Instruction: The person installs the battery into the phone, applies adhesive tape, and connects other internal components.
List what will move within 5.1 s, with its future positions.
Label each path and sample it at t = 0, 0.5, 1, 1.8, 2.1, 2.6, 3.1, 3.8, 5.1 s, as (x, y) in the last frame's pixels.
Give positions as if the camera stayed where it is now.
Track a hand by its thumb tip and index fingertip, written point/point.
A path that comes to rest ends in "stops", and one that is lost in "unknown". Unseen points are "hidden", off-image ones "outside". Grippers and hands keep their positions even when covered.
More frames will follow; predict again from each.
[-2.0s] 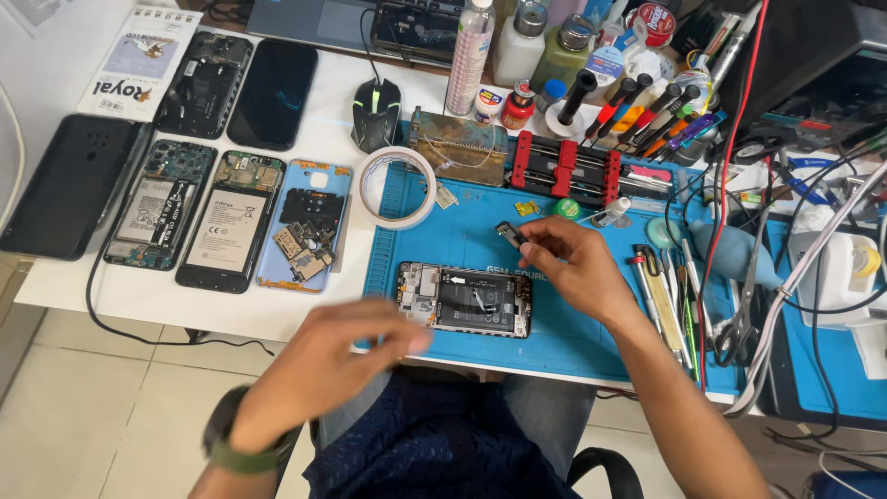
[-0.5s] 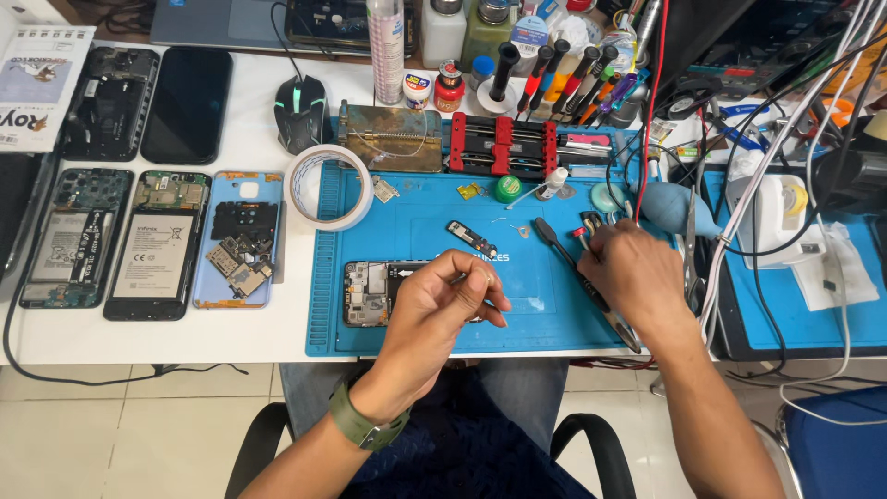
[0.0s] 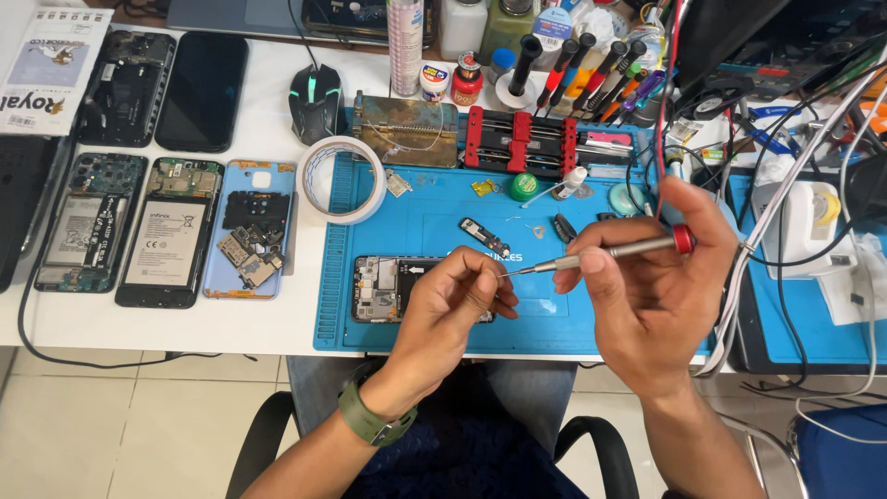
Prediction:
silver precision screwdriver with red cap: (610, 252) (588, 253) (573, 252) (520, 237) (523, 237) (538, 234) (548, 242) (546, 241) (522, 253)
left hand: (493, 283)/(503, 296) (493, 282)/(500, 294) (491, 280)/(495, 291) (501, 325)/(483, 287) (498, 324)/(487, 283) (487, 323)/(488, 289) stops
right hand: (592, 262)/(665, 201) (570, 266)/(629, 195) (544, 265)/(597, 198) (505, 253)/(517, 197) (509, 253)/(522, 199) (525, 242)/(549, 198) (540, 240)/(563, 211) (534, 245)/(561, 211) (505, 274)/(515, 232)

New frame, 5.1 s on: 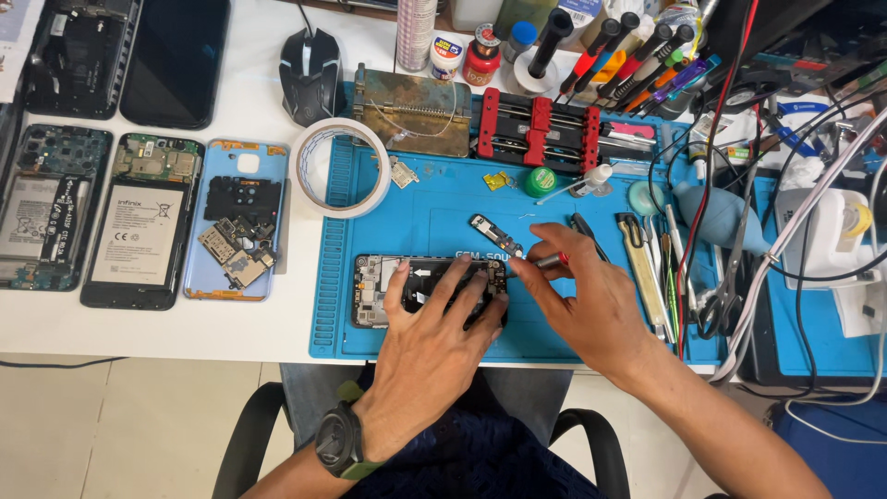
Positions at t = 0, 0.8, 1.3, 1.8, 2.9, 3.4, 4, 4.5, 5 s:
small black phone speaker module: (495, 234) (495, 234) (495, 234) (495, 234) (495, 226) (491, 225) (491, 216) (517, 213) (528, 223)
silver precision screwdriver with red cap: (543, 262) hidden hidden (576, 295) hidden hidden (593, 309) stops
left hand: (498, 331)/(500, 305) (493, 332)/(497, 310) (497, 328)/(495, 303) (464, 241)/(472, 238) (484, 241)/(472, 230) (484, 249)/(469, 233) (490, 235)/(477, 233) (473, 249)/(470, 245) (532, 240)/(521, 237)
right hand: (523, 283)/(537, 239) (504, 259)/(497, 242) (519, 282)/(488, 243) (584, 308)/(585, 292) (501, 251)/(503, 232) (512, 242)/(510, 233) (508, 236)/(508, 227) (521, 235)/(523, 232) (549, 239)/(539, 240)

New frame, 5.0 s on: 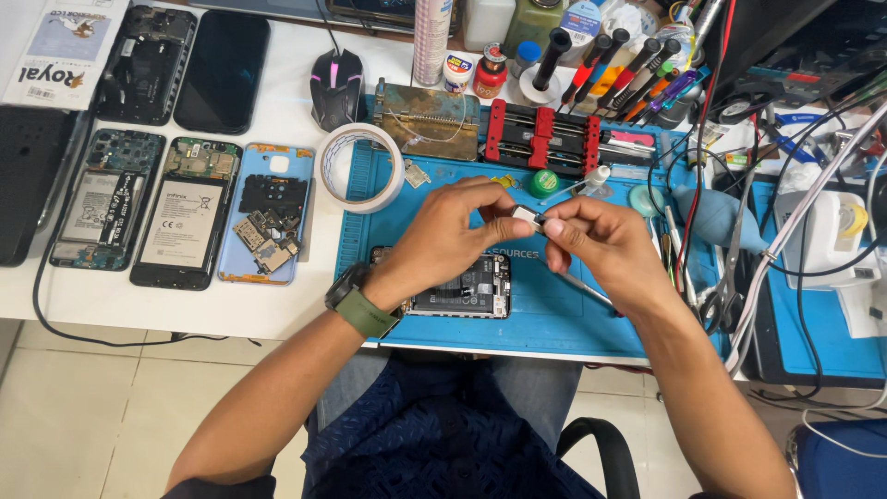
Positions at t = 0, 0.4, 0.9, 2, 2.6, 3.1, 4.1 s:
small black phone speaker module: (529, 216) (532, 221) (532, 259) (504, 282) stops
left hand: (531, 227)/(522, 228) (529, 224)/(520, 236) (486, 317)/(475, 305) (501, 370)/(491, 371) (506, 351)/(495, 354) (499, 347)/(492, 347) (522, 341)/(510, 310)
right hand: (549, 231)/(540, 234) (541, 233)/(535, 235) (545, 263)/(543, 230) (504, 297)/(499, 267) (503, 302)/(489, 263) (510, 295)/(505, 290) (594, 309)/(616, 294)

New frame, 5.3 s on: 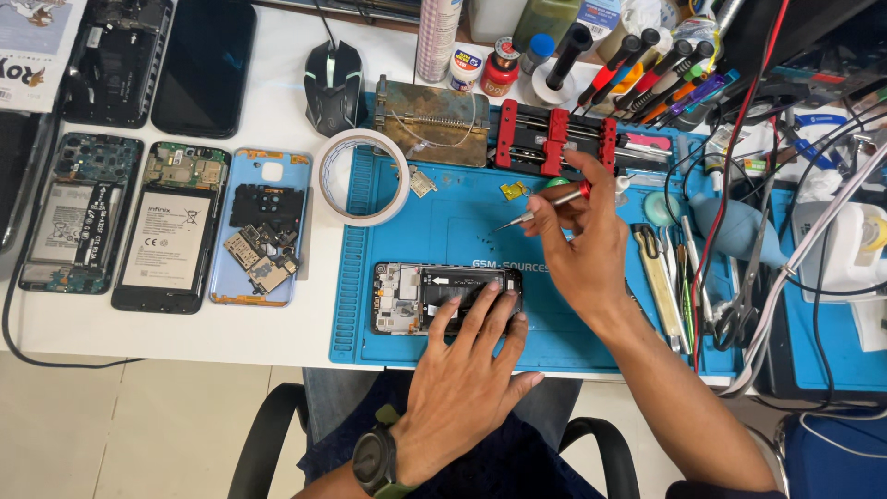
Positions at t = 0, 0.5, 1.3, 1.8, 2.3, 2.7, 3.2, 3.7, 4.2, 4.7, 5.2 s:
silver precision screwdriver with red cap: (549, 205) (589, 276) (579, 269) (577, 271) (582, 272) (581, 267) (588, 291) (581, 289) (578, 305) (573, 316) (569, 307)
left hand: (545, 381)/(522, 327) (546, 381)/(522, 328) (548, 382)/(523, 328) (546, 381)/(523, 328) (545, 356)/(523, 339) (537, 349)/(518, 338) (528, 357)/(523, 329) stops
right hand: (534, 209)/(565, 168) (587, 279)/(622, 240) (571, 274)/(602, 240) (570, 277)/(599, 241) (574, 276)/(606, 244) (576, 272)/(607, 238) (582, 295)/(613, 261) (574, 291)/(603, 258) (570, 314)/(592, 288) (560, 325)/(582, 310) (558, 321)/(572, 297)

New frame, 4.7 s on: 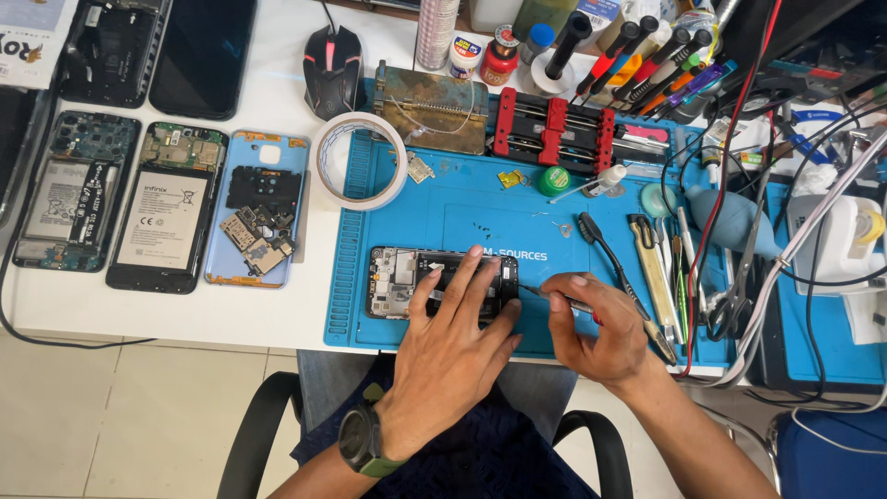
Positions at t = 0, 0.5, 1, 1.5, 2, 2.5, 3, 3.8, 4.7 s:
silver precision screwdriver with red cap: (565, 301) (562, 292) (532, 275) (533, 274) (538, 204) (583, 238) (569, 269) (576, 265) (577, 268)
left hand: (518, 341)/(515, 315) (517, 342)/(515, 314) (519, 354)/(515, 311) (517, 353)/(514, 312) (519, 355)/(515, 312) (505, 332)/(493, 314) (504, 317)/(501, 311) (512, 328)/(507, 323) (511, 327)/(504, 325)
right hand: (553, 311)/(574, 294) (551, 307)/(565, 282) (544, 276)/(521, 232) (552, 279)/(512, 245) (536, 207)/(541, 152) (584, 224)/(588, 184) (571, 256)/(574, 218) (575, 251)/(581, 221) (576, 255)/(583, 225)

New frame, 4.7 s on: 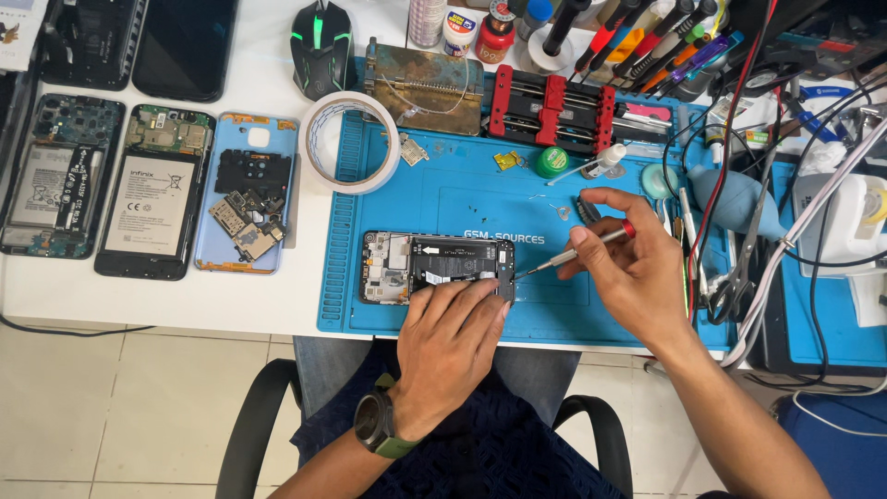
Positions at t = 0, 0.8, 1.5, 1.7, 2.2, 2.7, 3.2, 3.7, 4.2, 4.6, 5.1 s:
silver precision screwdriver with red cap: (577, 251) (580, 251) (547, 280) (549, 277) (554, 271) (555, 274) (554, 272) (551, 284) (550, 291) (540, 296) (528, 303)
left hand: (508, 312)/(502, 309) (509, 313)/(501, 308) (490, 308)/(501, 299) (487, 310)/(492, 300) (487, 312)/(493, 299) (491, 314)/(493, 305) (492, 312)/(494, 304) (505, 321)/(493, 301) (502, 319)/(491, 304) (504, 320)/(494, 307) (508, 325)/(492, 306)
right hand: (575, 237)/(582, 207) (576, 240)/(584, 208) (555, 300)/(530, 244) (546, 303)/(519, 226) (545, 298)/(516, 229) (549, 281)/(537, 220) (549, 279)/(539, 219) (544, 295)/(528, 235) (536, 305)/(516, 246) (520, 326)/(504, 287) (545, 329)/(494, 262)

